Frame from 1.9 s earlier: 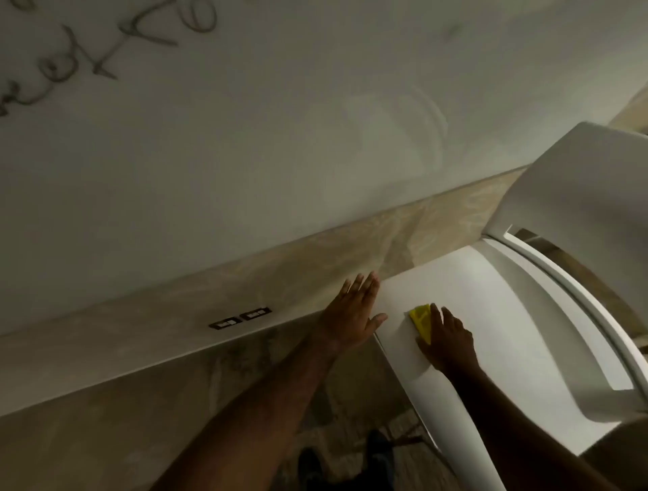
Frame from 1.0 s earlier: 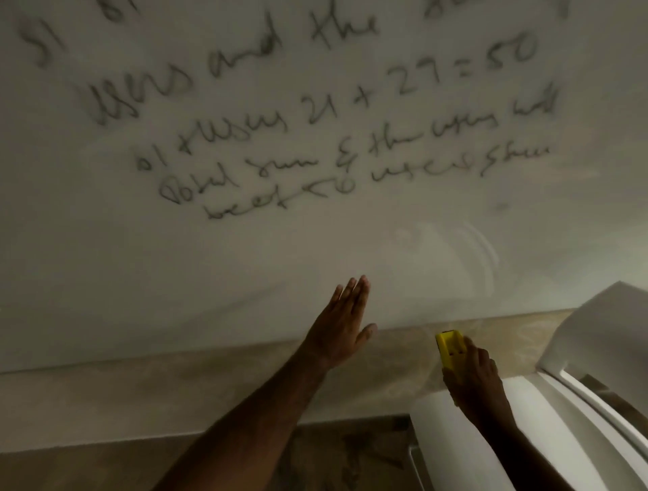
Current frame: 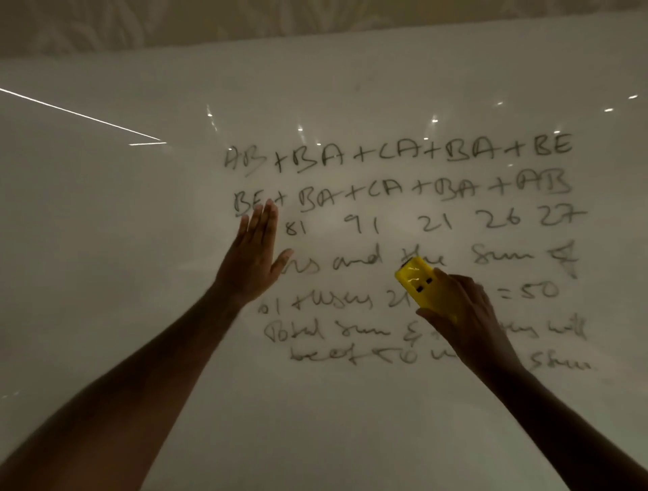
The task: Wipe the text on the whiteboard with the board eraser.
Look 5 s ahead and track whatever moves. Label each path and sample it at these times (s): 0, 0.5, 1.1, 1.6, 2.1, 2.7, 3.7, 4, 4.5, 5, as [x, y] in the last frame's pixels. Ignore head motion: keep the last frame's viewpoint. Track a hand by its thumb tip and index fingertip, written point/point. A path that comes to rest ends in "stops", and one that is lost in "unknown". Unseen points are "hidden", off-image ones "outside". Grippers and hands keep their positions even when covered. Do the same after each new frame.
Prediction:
yellow board eraser: [429, 288] [340, 203] [264, 154] [234, 145] [254, 160] [242, 175] [264, 146] [243, 172] [277, 137] [308, 161]
left hand: [286, 248]/[267, 208] [229, 191]/[208, 156] [216, 169]/[194, 139] [215, 171]/[192, 140] [222, 176]/[193, 141] [208, 171]/[191, 142] [208, 172]/[190, 143] [208, 173]/[191, 143] [212, 170]/[193, 140] [233, 150]/[213, 118]
right hand: [416, 308]/[434, 270] [337, 222]/[353, 187] [266, 172]/[274, 140] [238, 159]/[240, 127] [261, 173]/[259, 140] [250, 185]/[246, 155] [270, 159]/[270, 125] [253, 185]/[252, 155] [282, 150]/[287, 117] [314, 169]/[315, 138]

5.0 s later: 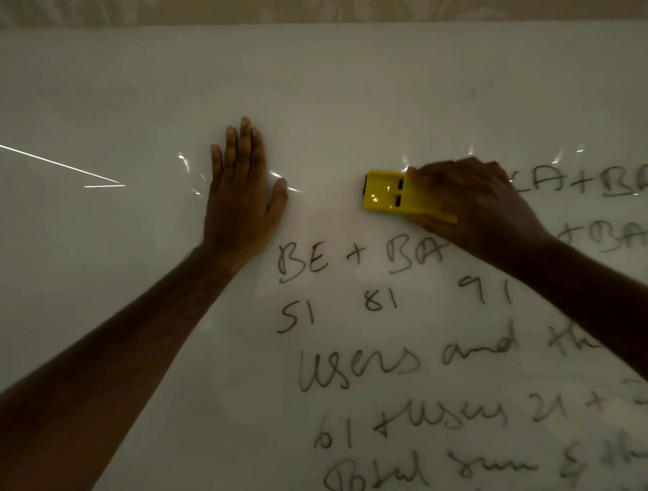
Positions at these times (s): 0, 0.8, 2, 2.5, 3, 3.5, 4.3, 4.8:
yellow board eraser: [407, 195] [445, 151] [500, 168] [520, 194] [506, 174] [549, 137] [575, 146] [626, 171]
left hand: [278, 178]/[249, 130] [310, 171]/[284, 122] [378, 173]/[353, 123] [400, 174]/[381, 124] [427, 168]/[400, 118] [446, 167]/[417, 116] [457, 167]/[431, 118] [462, 170]/[437, 122]
right hand: [419, 207]/[420, 161] [449, 174]/[459, 125] [504, 188]/[515, 139] [532, 213]/[538, 163] [517, 200]/[526, 150] [555, 159]/[569, 109] [582, 168]/[593, 119] [639, 189]/[642, 140]

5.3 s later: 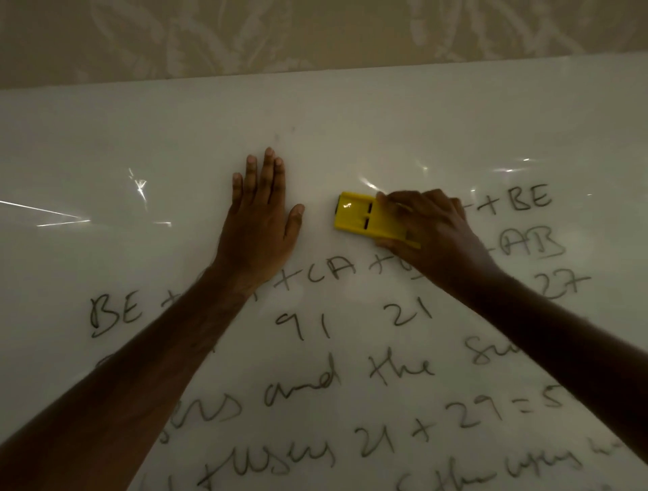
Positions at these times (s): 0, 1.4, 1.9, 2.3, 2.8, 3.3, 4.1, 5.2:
yellow board eraser: [375, 218] [440, 217] [459, 168] [487, 202] [486, 197] [519, 151] [524, 222] [497, 230]
left hand: [296, 206]/[273, 161] [339, 202]/[314, 154] [364, 198]/[337, 151] [371, 199]/[347, 153] [389, 196]/[370, 148] [392, 196]/[374, 150] stops
right hand: [384, 240]/[386, 194] [450, 237]/[453, 190] [459, 194]/[473, 152] [500, 218]/[509, 175] [494, 216]/[506, 174] [523, 178]/[538, 136] [536, 249]/[544, 203] [507, 250]/[513, 208]

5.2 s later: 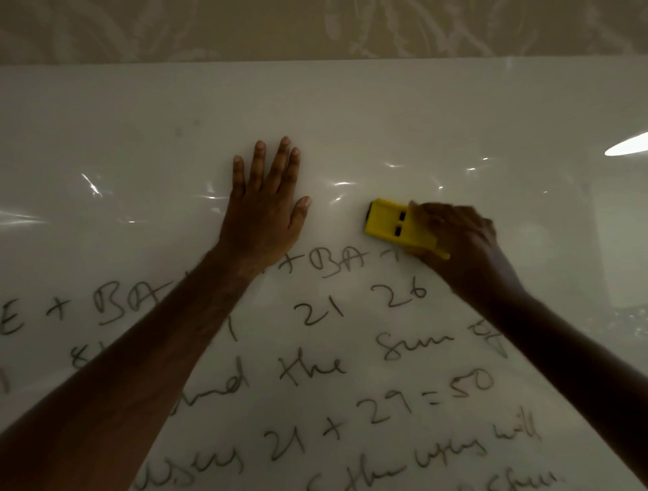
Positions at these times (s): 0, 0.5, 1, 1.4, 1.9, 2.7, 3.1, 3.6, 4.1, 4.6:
yellow board eraser: [406, 227] [390, 220] [396, 230] [364, 271] [312, 255] [323, 266] [250, 263] [230, 243] [239, 245] [225, 264]
left hand: [303, 198]/[287, 149] [302, 201]/[288, 152] [302, 203]/[289, 153] [279, 202]/[270, 155] [203, 197]/[190, 152] [159, 221]/[148, 170] [158, 223]/[146, 173] [154, 227]/[144, 177] [126, 222]/[98, 165] [70, 233]/[46, 177]
right hand: [415, 247]/[420, 205] [393, 242]/[395, 199] [406, 250]/[407, 205] [374, 287]/[370, 244] [329, 276]/[323, 230] [332, 279]/[329, 234] [267, 286]/[261, 240] [242, 266]/[240, 216] [244, 269]/[245, 218] [235, 287]/[232, 236]

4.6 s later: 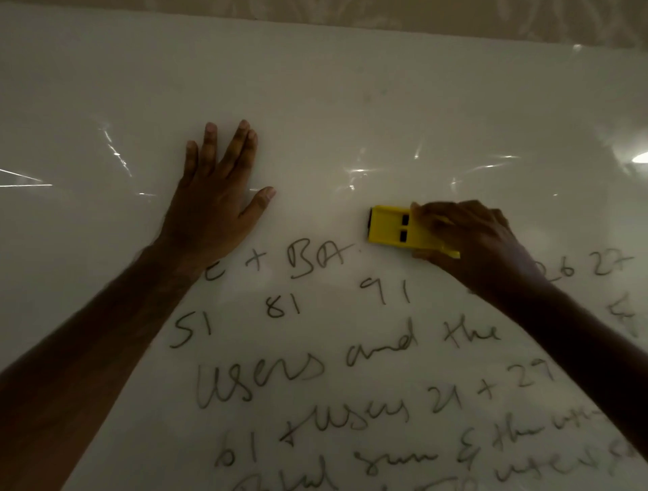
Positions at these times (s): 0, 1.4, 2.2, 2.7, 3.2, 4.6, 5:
yellow board eraser: [411, 230] [359, 217] [305, 246] [308, 225] [290, 225] [212, 240] [231, 260]
left hand: [267, 189]/[243, 133] [198, 203]/[183, 155] [186, 210]/[167, 160] [171, 212]/[157, 165] [159, 218]/[144, 172] [137, 221]/[128, 176] [135, 223]/[129, 178]
right hand: [422, 252]/[420, 204] [367, 235]/[368, 190] [319, 267]/[315, 218] [312, 247]/[312, 199] [301, 246]/[298, 198] [229, 263]/[222, 212] [248, 277]/[235, 228]

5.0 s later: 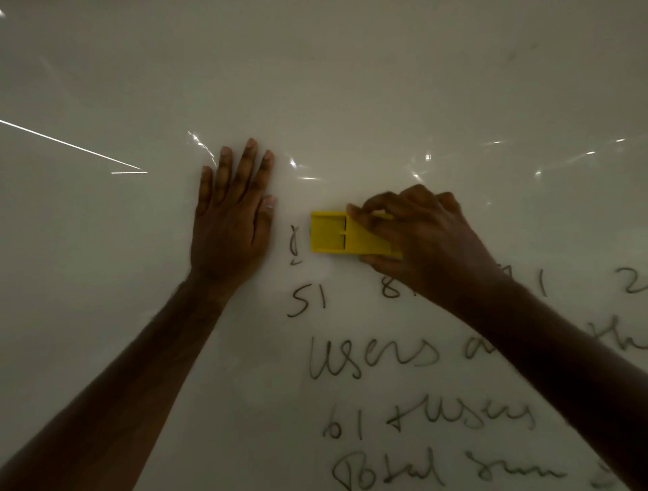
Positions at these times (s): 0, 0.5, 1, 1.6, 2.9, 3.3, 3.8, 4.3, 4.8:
yellow board eraser: [353, 234] [339, 276] [320, 311] [309, 329] [418, 316] [444, 243] [527, 241] [552, 298] [563, 298]
left hand: [263, 194]/[259, 150] [262, 195]/[256, 153] [262, 196]/[256, 153] [261, 197]/[256, 153] [288, 213]/[271, 167] [360, 209]/[344, 161] [386, 209]/[372, 159] [425, 205]/[415, 155] [455, 209]/[442, 157]
right hand: [371, 253]/[358, 202] [359, 287]/[342, 239] [341, 323]/[318, 284] [333, 343]/[306, 303] [443, 328]/[431, 283] [455, 275]/[458, 225] [539, 264]/[549, 215] [571, 312]/[573, 265] [581, 318]/[580, 270]

